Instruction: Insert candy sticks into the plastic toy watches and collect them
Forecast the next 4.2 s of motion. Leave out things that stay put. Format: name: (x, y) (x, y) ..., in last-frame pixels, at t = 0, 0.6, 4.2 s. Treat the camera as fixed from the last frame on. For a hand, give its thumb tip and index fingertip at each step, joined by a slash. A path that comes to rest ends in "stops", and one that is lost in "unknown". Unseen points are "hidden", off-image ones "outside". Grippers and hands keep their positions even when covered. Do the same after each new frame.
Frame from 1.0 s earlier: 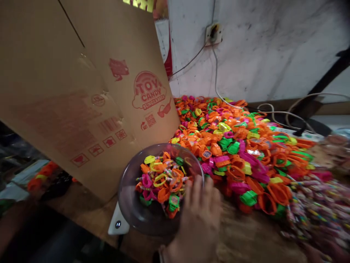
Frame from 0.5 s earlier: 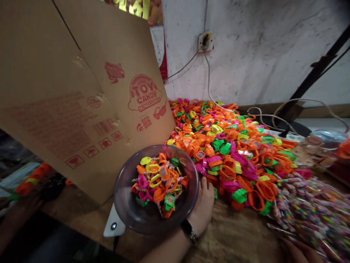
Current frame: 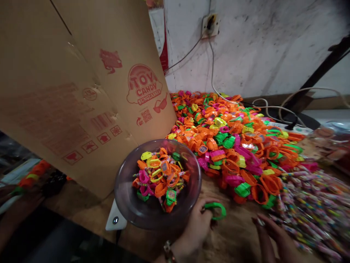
green toy watch: (215, 211) (208, 217) (167, 179)
wrapped candy stick: (260, 222) (230, 228) hidden
left hand: (209, 215)/(218, 203) (209, 210)/(212, 210) (235, 209)/(227, 201)
right hand: (255, 228)/(253, 215) (232, 236)/(223, 218) (261, 231)/(259, 213)

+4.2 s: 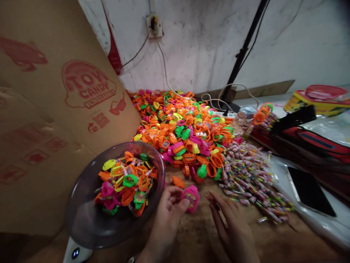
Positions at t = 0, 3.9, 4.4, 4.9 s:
pink toy watch: (190, 198) (107, 189) stops
left hand: (188, 199)/(185, 193) (189, 212)/(190, 203) unknown

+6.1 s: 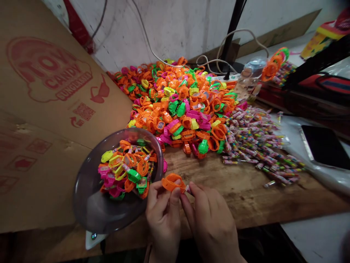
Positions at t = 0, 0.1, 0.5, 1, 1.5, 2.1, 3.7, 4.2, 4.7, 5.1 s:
orange toy watch: (173, 183) (172, 184) (139, 176) (130, 160) (130, 160) (130, 160) hidden hidden hidden hidden
wrapped candy stick: (187, 188) (184, 190) (152, 185) hidden hidden hidden hidden hidden hidden hidden
pink toy watch: (165, 167) (165, 167) (165, 167) (174, 165) (180, 163) (197, 187) (103, 157) stops
wrapped candy stick: hidden hidden hidden hidden (206, 171) (215, 181) hidden hidden hidden hidden
green toy watch: (203, 147) (203, 147) (203, 147) (203, 147) (203, 147) (203, 147) (203, 147) (202, 147) (193, 162) (173, 181)
wrapped candy stick: hidden hidden hidden hidden hidden hidden hidden (247, 163) (222, 166) (196, 189)
left hand: (177, 188)/(183, 186) (175, 189)/(181, 189) (142, 181)/(137, 182) (168, 180)/(171, 163) (178, 164)/(176, 158) (193, 198)/(196, 198) unknown
right hand: (185, 195)/(187, 186) (185, 194)/(184, 187) (159, 192)/(162, 183) (231, 166)/(229, 161) (207, 174)/(204, 167) (211, 185)/(210, 173) (261, 167)/(259, 158) (249, 163)/(244, 161) (225, 177)/(234, 177) (197, 198)/(192, 185)

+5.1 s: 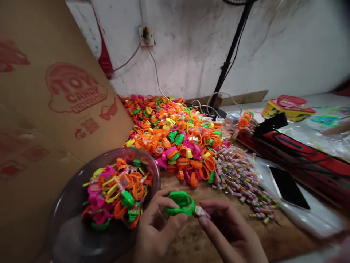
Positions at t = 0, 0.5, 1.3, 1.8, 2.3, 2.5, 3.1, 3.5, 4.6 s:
green toy watch: (180, 204) (175, 209) (168, 224) (129, 205) (106, 183) stops
wrapped candy stick: (201, 212) (199, 218) (180, 222) (146, 197) hidden hidden hidden hidden hidden
orange toy watch: (181, 175) (181, 175) (181, 175) (181, 175) (186, 178) (188, 179) (179, 205) (170, 213) (169, 225)
wrapped candy stick: hidden hidden hidden hidden hidden hidden (215, 218) (232, 235) (185, 228)
left hand: (184, 215)/(178, 212) (177, 222)/(178, 223) (171, 229)/(169, 229) (137, 208)/(135, 203) (189, 175)/(188, 177) (190, 178)/(188, 185) (182, 210)/(171, 189) (178, 223)/(163, 197) (181, 227)/(169, 208)
right hand: (202, 221)/(198, 209) (202, 224)/(196, 212) (178, 226)/(182, 229) (174, 213)/(175, 200) (227, 189)/(219, 181) (219, 188)/(218, 186) (220, 226)/(222, 221) (235, 245)/(225, 223) (190, 232)/(183, 216)

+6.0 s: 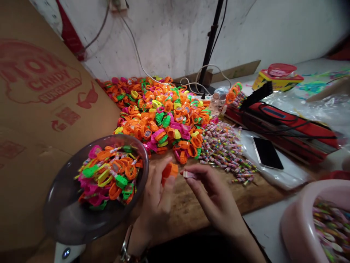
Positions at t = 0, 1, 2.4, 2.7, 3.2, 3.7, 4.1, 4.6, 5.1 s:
orange toy watch: (170, 173) (157, 213) hidden hidden hidden hidden hidden hidden hidden
orange toy watch: hidden (162, 170) (172, 171) (169, 171) (168, 170) (166, 167) (166, 168) (165, 171) (157, 174)
wrapped candy stick: hidden hidden (188, 180) (188, 177) (182, 174) (190, 171) (183, 170) (178, 172) (169, 177)
left hand: (169, 177)/(169, 160) (165, 214)/(167, 204) (173, 168)/(177, 166) (172, 172)/(173, 170) (172, 172)/(174, 175) (167, 168)/(170, 176) (168, 170)/(172, 177) (167, 170)/(171, 175) (157, 174)/(160, 175)
right hand: (190, 179)/(186, 171) (175, 216)/(171, 215) (187, 183)/(187, 173) (187, 180)/(186, 171) (184, 180)/(182, 168) (188, 174)/(186, 165) (179, 178)/(181, 161) (172, 176)/(179, 173) (165, 177)/(168, 174)

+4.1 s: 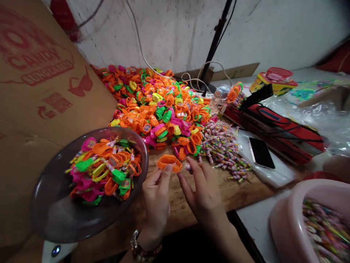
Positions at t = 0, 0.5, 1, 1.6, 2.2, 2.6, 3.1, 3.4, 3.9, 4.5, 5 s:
orange toy watch: (170, 164) (168, 166) (159, 169) hidden hidden hidden hidden hidden hidden hidden hidden
wrapped candy stick: (187, 166) (181, 168) (171, 173) hidden hidden hidden hidden hidden hidden hidden hidden
pink toy watch: hidden hidden hidden hidden (174, 154) (172, 163) (173, 166) (175, 169) (166, 180) (97, 172) (97, 172)
wrapped candy stick: hidden hidden hidden hidden (197, 166) (198, 168) (191, 167) (189, 168) hidden hidden hidden
left hand: (171, 165)/(175, 173) (170, 166)/(173, 170) (159, 169)/(161, 170) (164, 132)/(161, 126) (178, 157)/(176, 159) (178, 162)/(168, 150) (179, 169)/(171, 162) (183, 172)/(177, 169) (171, 178)/(165, 165) (160, 151)/(164, 144) (188, 177)/(187, 174)
right hand: (182, 174)/(186, 156) (175, 172)/(181, 169) (167, 173)/(169, 169) (202, 162)/(198, 161) (199, 163)/(199, 151) (194, 169)/(198, 163) (193, 172)/(190, 166) (186, 177)/(184, 165) (174, 180)/(177, 180) (207, 160)/(205, 153) (199, 172)/(196, 159)

